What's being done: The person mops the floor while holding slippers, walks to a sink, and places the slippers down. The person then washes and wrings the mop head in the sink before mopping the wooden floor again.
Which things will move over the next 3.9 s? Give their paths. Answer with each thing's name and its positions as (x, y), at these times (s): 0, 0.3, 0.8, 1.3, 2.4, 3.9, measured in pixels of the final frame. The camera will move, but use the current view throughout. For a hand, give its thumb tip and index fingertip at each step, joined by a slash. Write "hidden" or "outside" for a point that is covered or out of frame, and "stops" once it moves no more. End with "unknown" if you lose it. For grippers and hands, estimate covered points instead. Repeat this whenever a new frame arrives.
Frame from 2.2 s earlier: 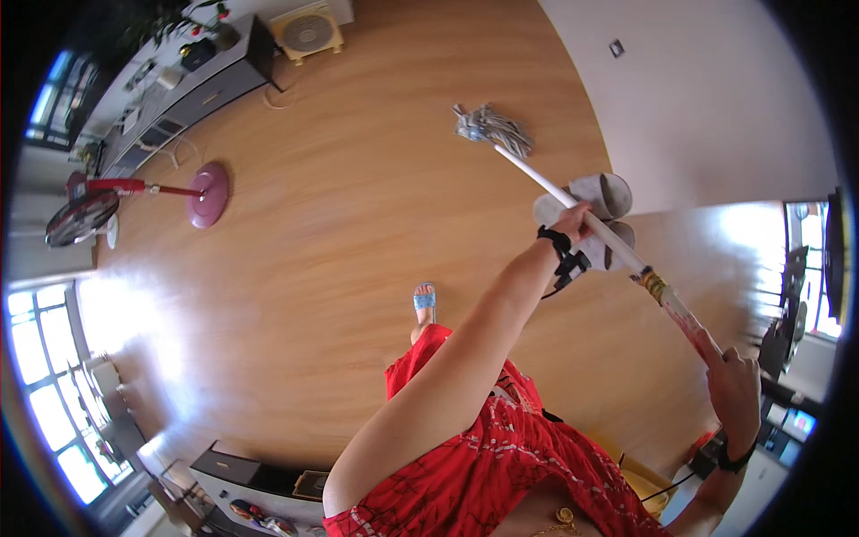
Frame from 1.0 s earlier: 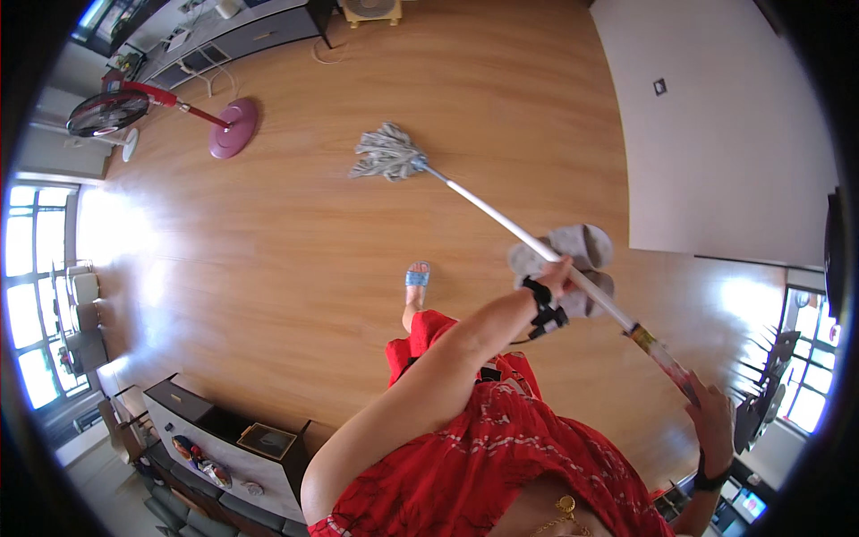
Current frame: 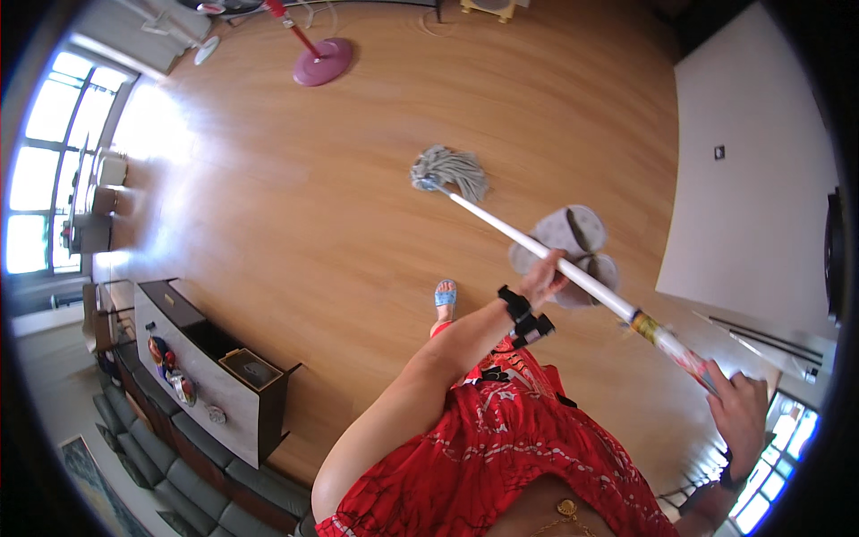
string mop with white handle: (511, 232) (369, 197) (363, 256) (597, 328) (498, 467) (593, 461)
pair of gray slippers: (566, 255) (424, 202) (418, 269) (652, 354) (565, 405) (656, 424)
left hand: (553, 240)/(555, 248) (404, 194)/(408, 199) (417, 250)/(420, 255) (661, 346)/(661, 358) (536, 399)/(543, 405) (646, 418)/(649, 422)
right hand: (708, 385)/(708, 352) (542, 283)/(526, 258) (544, 330)/(530, 307) (746, 456)/(751, 434) outside unknown

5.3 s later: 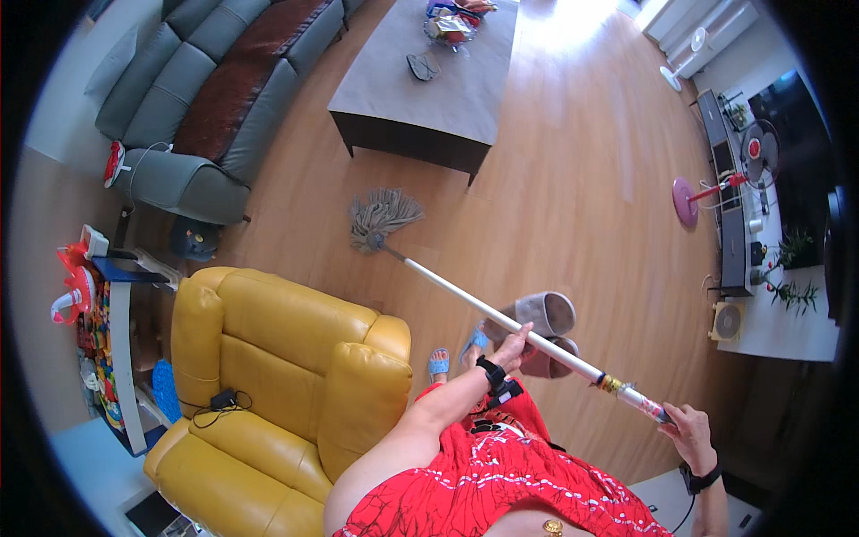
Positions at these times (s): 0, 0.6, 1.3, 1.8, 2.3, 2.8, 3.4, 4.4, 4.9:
string mop with white handle: (471, 299) (368, 158) (322, 81) (338, 46) (346, 22) (357, 9) (358, 48) (356, 35) (348, 67)
pair of gray slippers: (536, 334) (416, 177) (356, 104) (361, 77) (352, 55) (307, 63) (302, 67) (284, 60) (281, 67)
left hand: (530, 318)/(532, 329) (410, 167)/(416, 175) (356, 95)/(358, 103) (363, 68)/(364, 77) (352, 47)/(357, 58) (304, 61)/(305, 68) (304, 64)/(303, 70) (285, 56)/(286, 60) (283, 59)/(283, 64)
right hand: (661, 425)/(667, 404) (470, 178)/(472, 178) (343, 79)/(355, 82) (334, 48)/(345, 50) (338, 29)/(350, 31) (358, 29)/(362, 29) (334, 102)/(347, 98) (330, 69)/(343, 67) (301, 121)/(318, 122)

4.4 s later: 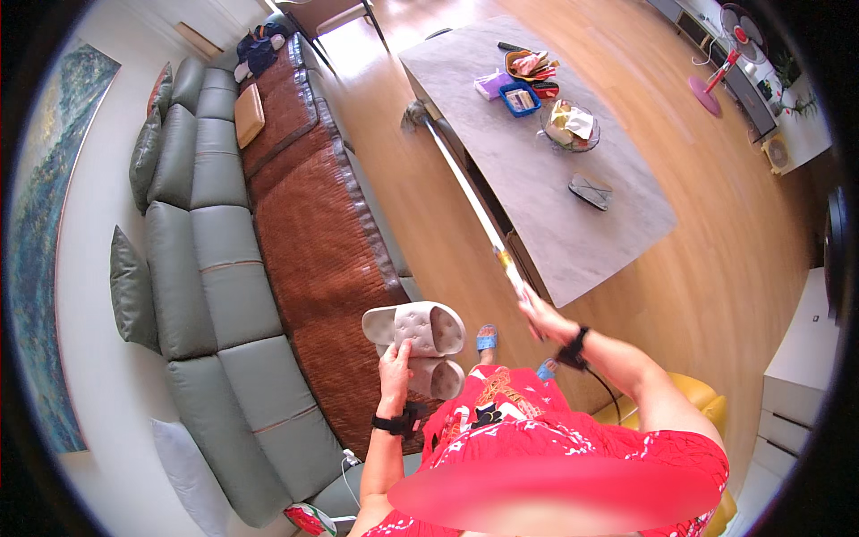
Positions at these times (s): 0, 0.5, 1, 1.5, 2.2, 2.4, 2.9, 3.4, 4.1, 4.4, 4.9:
string mop with white handle: (468, 189) (513, 257) (573, 419) (538, 314) (416, 203) (466, 249) (581, 353) (498, 276) (587, 345) (659, 367) (597, 367)
pair of gray slippers: (416, 346) (442, 368) (496, 404) (481, 401) (448, 426) (472, 436) (543, 426) (505, 437) (563, 429) (595, 439) (608, 452)
left hand: (407, 338)/(413, 340) (428, 354)/(432, 357) (491, 392)/(493, 392) (468, 395)/(472, 398) (431, 431)/(439, 429) (453, 436)/(461, 439) (526, 428)/(529, 423) (491, 443)/(495, 439) (548, 434)/(550, 431) (581, 445)/(583, 442) (597, 458)/(598, 455)
right hand: (518, 294)/(520, 270) (576, 400)/(583, 377) (604, 502)/(613, 480) (626, 441)/(620, 409) (503, 284)/(483, 263) (581, 342)/(558, 318) (691, 432)/(686, 411) (591, 348)/(580, 327) (717, 398)/(704, 383) (781, 374)/(771, 365) (714, 352)/(699, 348)

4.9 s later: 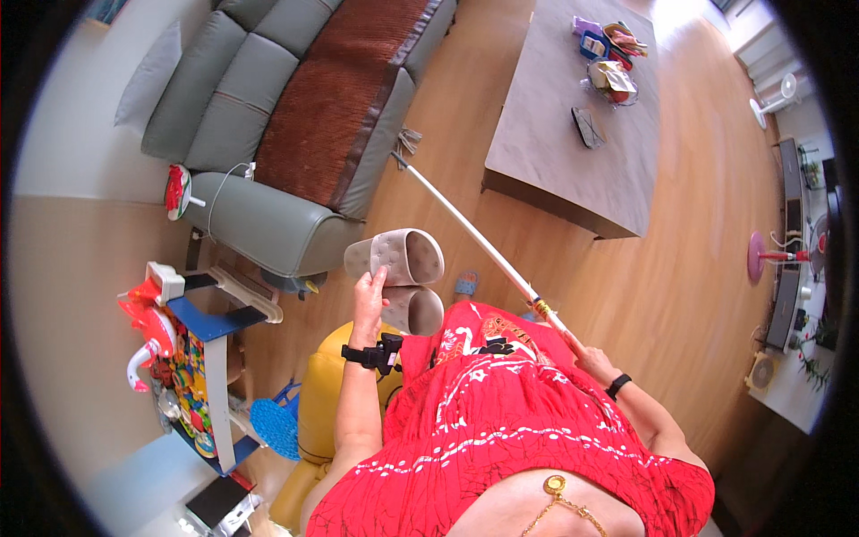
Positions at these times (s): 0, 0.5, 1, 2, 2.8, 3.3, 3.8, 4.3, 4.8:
string mop with white handle: (468, 227) (582, 308) (578, 302) (668, 358) (449, 372) (483, 384) (400, 367) (417, 378) (634, 387)
pair of gray slippers: (397, 278) (499, 330) (523, 372) (615, 384) (533, 481) (536, 491) (511, 502) (524, 509) (613, 449)
left hand: (381, 265)/(387, 270) (490, 322)/(491, 332) (511, 365)/(512, 374) (601, 387)/(595, 378) (518, 493)/(521, 487) (524, 501)/(528, 496) (502, 513)/(507, 508) (515, 515)/(517, 511) (610, 449)/(609, 446)
right hand: (582, 357)/(572, 329) (712, 411)/(704, 398) (702, 369)/(701, 363) (770, 391)/(766, 378) (541, 384)/(528, 375) (601, 398)/(591, 388) (487, 379)/(479, 368) (527, 390)/(516, 377) (730, 410)/(727, 401)

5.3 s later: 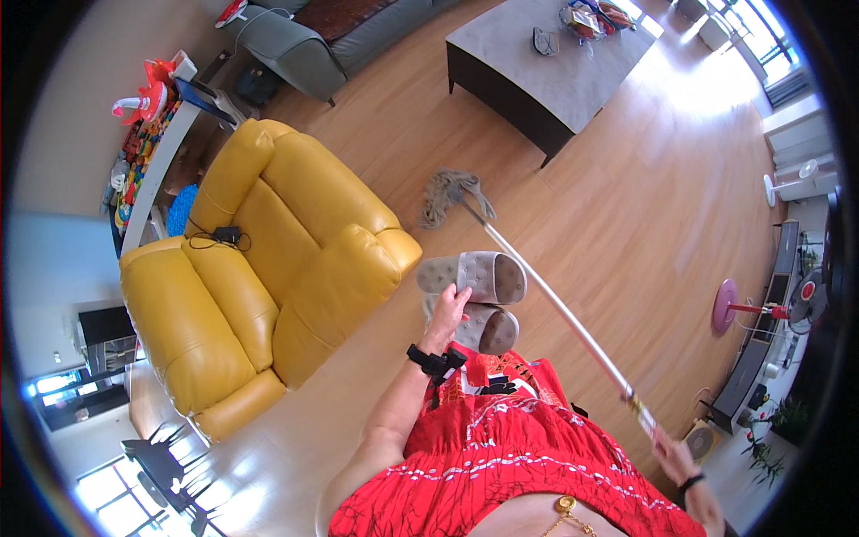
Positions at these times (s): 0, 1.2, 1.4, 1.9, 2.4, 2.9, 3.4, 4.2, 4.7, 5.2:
string mop with white handle: (554, 298) (537, 346) (558, 404) (548, 298) (512, 246) (501, 447) (504, 476) (593, 330) (460, 526) outside
pair of gray slippers: (474, 299) (487, 373) (502, 395) (462, 370) (433, 356) (460, 440) (453, 439) (437, 390) (428, 480) (395, 521)
left hand: (469, 284)/(468, 291) (493, 365)/(495, 355) (503, 383)/(510, 386) (463, 368)/(474, 364) (434, 360)/(444, 356) (478, 450)/(475, 452) (469, 447)/(467, 448) (446, 394)/(450, 389) (443, 495)/(438, 490) (419, 533)/(421, 522)
right hand: (657, 428)/(657, 410) (572, 497)/(579, 483) outside/(575, 536) (584, 441)/(587, 415) (526, 374)/(534, 357) outside outside (544, 415)/(554, 405) outside outside

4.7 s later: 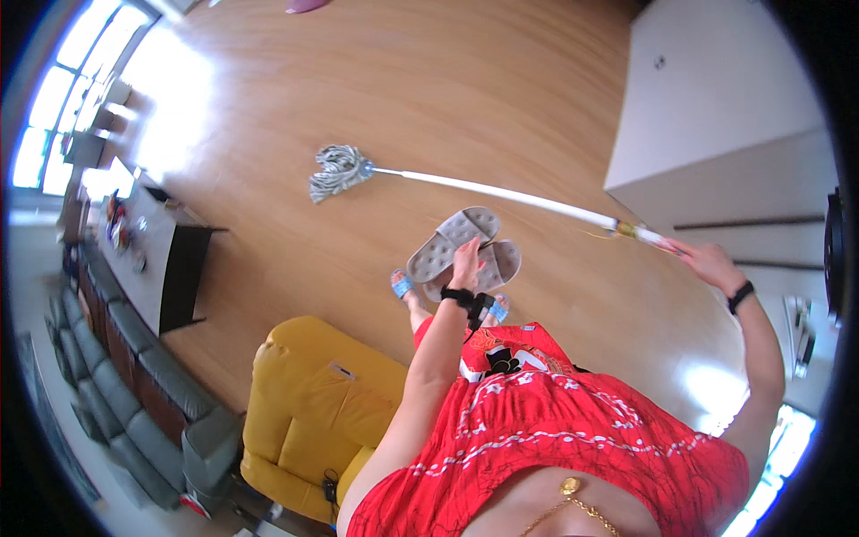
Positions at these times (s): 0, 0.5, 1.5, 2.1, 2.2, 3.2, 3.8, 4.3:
string mop with white handle: (499, 192) (675, 260) (623, 223) (649, 125) (654, 135) (707, 410) (705, 419) (700, 421)
pair of gray slippers: (464, 255) (573, 265) (584, 248) (512, 206) (516, 211) (647, 393) (645, 387) (644, 399)
left hand: (480, 229)/(485, 234) (577, 229)/(570, 228) (609, 232)/(601, 248) (528, 201)/(521, 209) (532, 206)/(525, 213) (679, 375)/(660, 373) (666, 375)/(660, 375) (659, 383)/(656, 382)
right hand: (692, 262)/(681, 240) (750, 430)/(768, 401) (681, 444)/(687, 445) (673, 237)/(670, 228) (676, 249)/(674, 239) outside unknown

